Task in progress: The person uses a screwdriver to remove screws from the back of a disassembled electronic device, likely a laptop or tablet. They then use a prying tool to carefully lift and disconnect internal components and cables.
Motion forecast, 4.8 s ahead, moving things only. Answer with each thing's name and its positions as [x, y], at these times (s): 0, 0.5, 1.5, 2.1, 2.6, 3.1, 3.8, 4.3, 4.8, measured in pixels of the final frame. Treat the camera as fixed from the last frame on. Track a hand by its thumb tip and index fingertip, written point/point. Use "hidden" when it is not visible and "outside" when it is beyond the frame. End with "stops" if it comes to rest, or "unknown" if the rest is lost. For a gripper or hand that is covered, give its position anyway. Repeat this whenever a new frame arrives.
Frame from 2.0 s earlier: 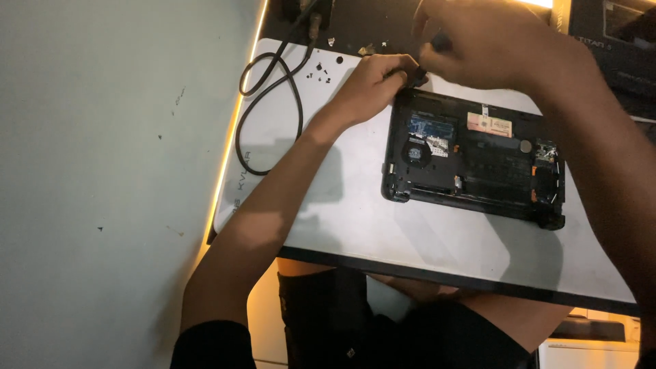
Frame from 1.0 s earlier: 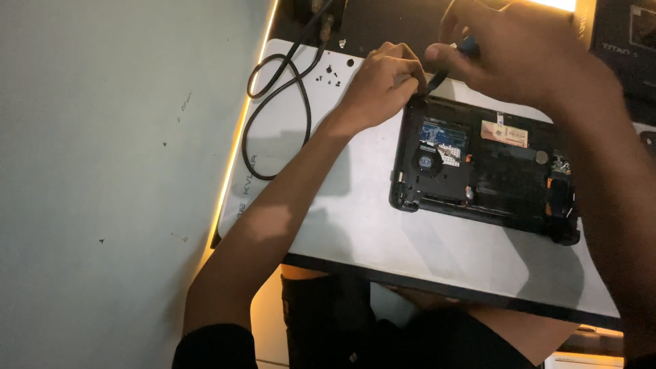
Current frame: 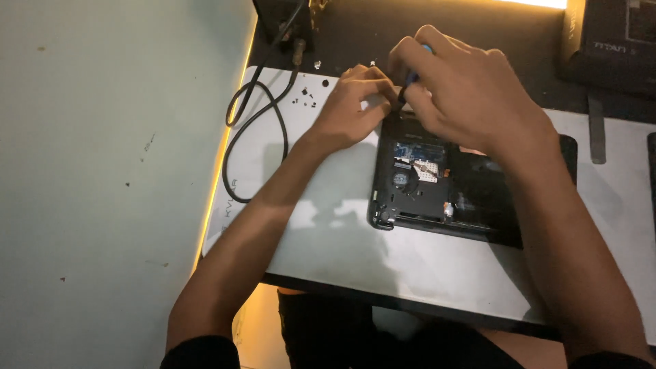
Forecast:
blue and black screwdriver: [412, 76] [417, 84] [491, 57] [526, 53] [501, 81] [512, 83] [620, 101] [619, 108] [618, 115]
left hand: [391, 100]/[396, 109] [389, 110]/[397, 109] [334, 95]/[339, 99] [314, 87]/[323, 96] [429, 129]/[438, 115] [433, 139]/[453, 122] [555, 149]/[584, 130] stops
right hand: [422, 85]/[406, 73] [422, 66]/[425, 64] [490, 41]/[490, 47] [529, 25]/[521, 30] [502, 63]/[494, 61] [524, 65]/[511, 66] [650, 101]/[629, 105] unknown

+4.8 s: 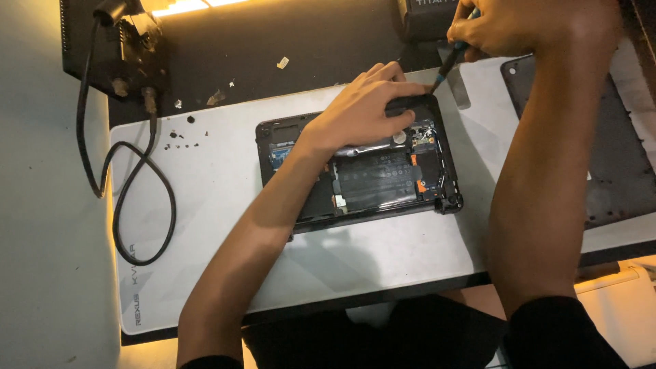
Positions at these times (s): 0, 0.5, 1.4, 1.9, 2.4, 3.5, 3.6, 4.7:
blue and black screwdriver: [454, 66] [451, 75] [448, 71] [441, 77] [440, 68] [474, 65] [467, 65] [462, 65]
left hand: [414, 113]/[432, 89] [415, 114]/[439, 91] [414, 115]/[436, 91] [454, 56]/[463, 47] [415, 51]/[418, 41] [443, 91]/[462, 78] [445, 90]/[463, 84] [427, 49]/outside

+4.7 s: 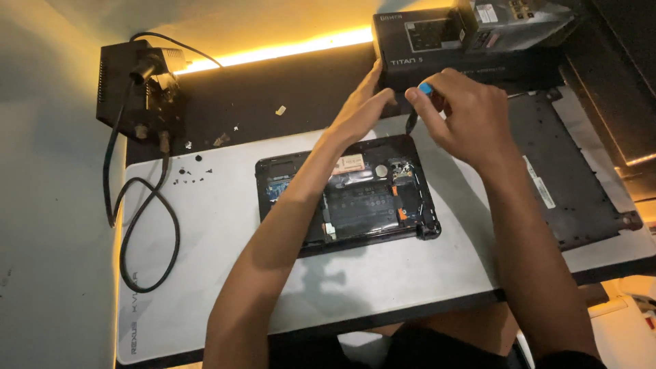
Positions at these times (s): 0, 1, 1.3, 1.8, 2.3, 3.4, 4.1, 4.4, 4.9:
blue and black screwdriver: [417, 109] [426, 104] [426, 106] [422, 108] [419, 113] [428, 105] [426, 115] [430, 113] [440, 108]
left hand: [392, 96]/[377, 56] [412, 97]/[420, 58] [403, 95]/[411, 60] [409, 129]/[427, 112] [419, 135]/[425, 125] [424, 127]/[425, 127] [394, 128]/[409, 136] [398, 132]/[407, 138] [394, 138]/[412, 128]
right hand: [415, 92]/[429, 105] [425, 88]/[447, 105] [422, 90]/[447, 108] [419, 90]/[443, 108] [414, 93]/[427, 105] [425, 88]/[448, 107] [428, 111]/[422, 91] [428, 91]/[434, 89] [442, 79]/[448, 81]

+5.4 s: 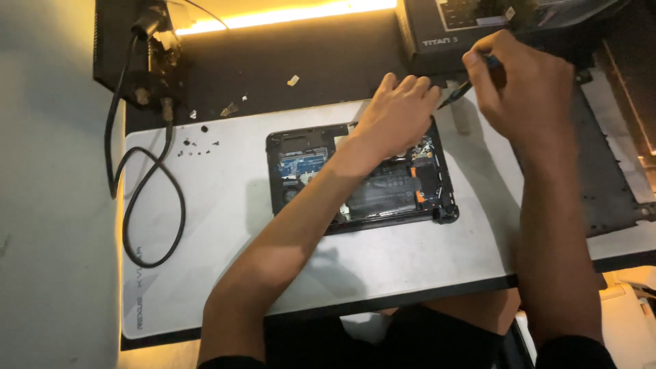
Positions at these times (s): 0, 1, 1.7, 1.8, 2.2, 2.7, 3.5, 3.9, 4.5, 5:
blue and black screwdriver: [468, 84] [479, 81] [471, 85] [472, 87] [468, 85] [468, 84] [459, 85] [474, 60] [465, 83] [461, 86]
left hand: [422, 111]/[429, 102] [422, 115]/[420, 112] [425, 105]/[424, 107] [425, 105]/[426, 109] [426, 102]/[423, 104] [427, 102]/[430, 104] [199, 148]/[200, 141] [310, 140]/[306, 133] [424, 180]/[426, 118] [412, 229]/[427, 124]
right hand: [473, 55]/[479, 54] [481, 50]/[485, 56] [471, 55]/[477, 58] [469, 56]/[477, 58] [466, 54]/[472, 55] [464, 56]/[473, 58] [454, 52]/[456, 55] [502, 27]/[487, 32] [475, 44]/[464, 67] [463, 55]/[459, 73]

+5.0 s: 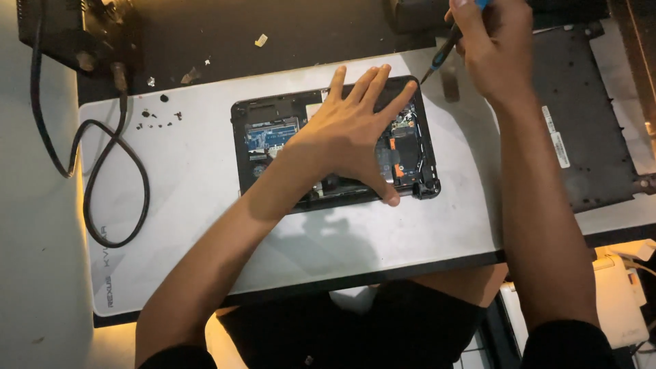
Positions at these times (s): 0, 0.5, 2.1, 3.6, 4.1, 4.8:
blue and black screwdriver: [454, 39] [455, 36] [453, 34] hidden hidden [293, 135]
black laptop with exposed internals: [334, 145] [314, 123] [330, 135] [355, 131] [355, 131] [339, 127]
left hand: [397, 203]/[415, 85] [381, 165]/[380, 52] [271, 97]/[278, 87] [256, 61]/[258, 54] [233, 76]/[261, 64] [231, 193]/[247, 130]

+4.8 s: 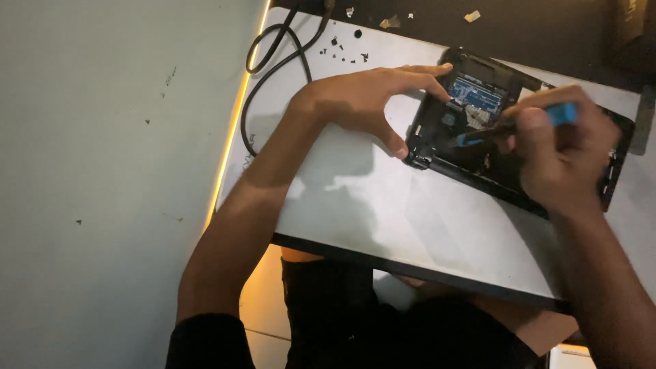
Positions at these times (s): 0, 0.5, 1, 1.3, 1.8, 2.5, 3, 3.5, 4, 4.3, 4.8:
blue and black screwdriver: [507, 127] [466, 134] [444, 127] [435, 131] [435, 132] [438, 126] [424, 133] [453, 133] [448, 130] [440, 133] [452, 124]
black laptop with exposed internals: [518, 135] [511, 137] [509, 141] [510, 142] [506, 140] [506, 139] [505, 139] [496, 145] stops
left hand: [400, 157]/[446, 103] [399, 156]/[440, 103] [394, 158]/[440, 106] [392, 156]/[440, 106] [395, 154]/[437, 108] [396, 156]/[439, 101] [398, 155]/[442, 70] [426, 162]/[430, 153] [426, 164]/[425, 155] [425, 167]/[427, 156] [418, 164]/[432, 152]
right hand: [524, 112]/[517, 111] [470, 119]/[469, 120] [431, 135]/[474, 137] [422, 119]/[475, 144] [420, 138]/[440, 126] [437, 140]/[441, 112] [459, 141]/[415, 145] [456, 119]/[508, 127] [448, 154]/[438, 122] [437, 140]/[433, 128] [455, 132]/[502, 120]

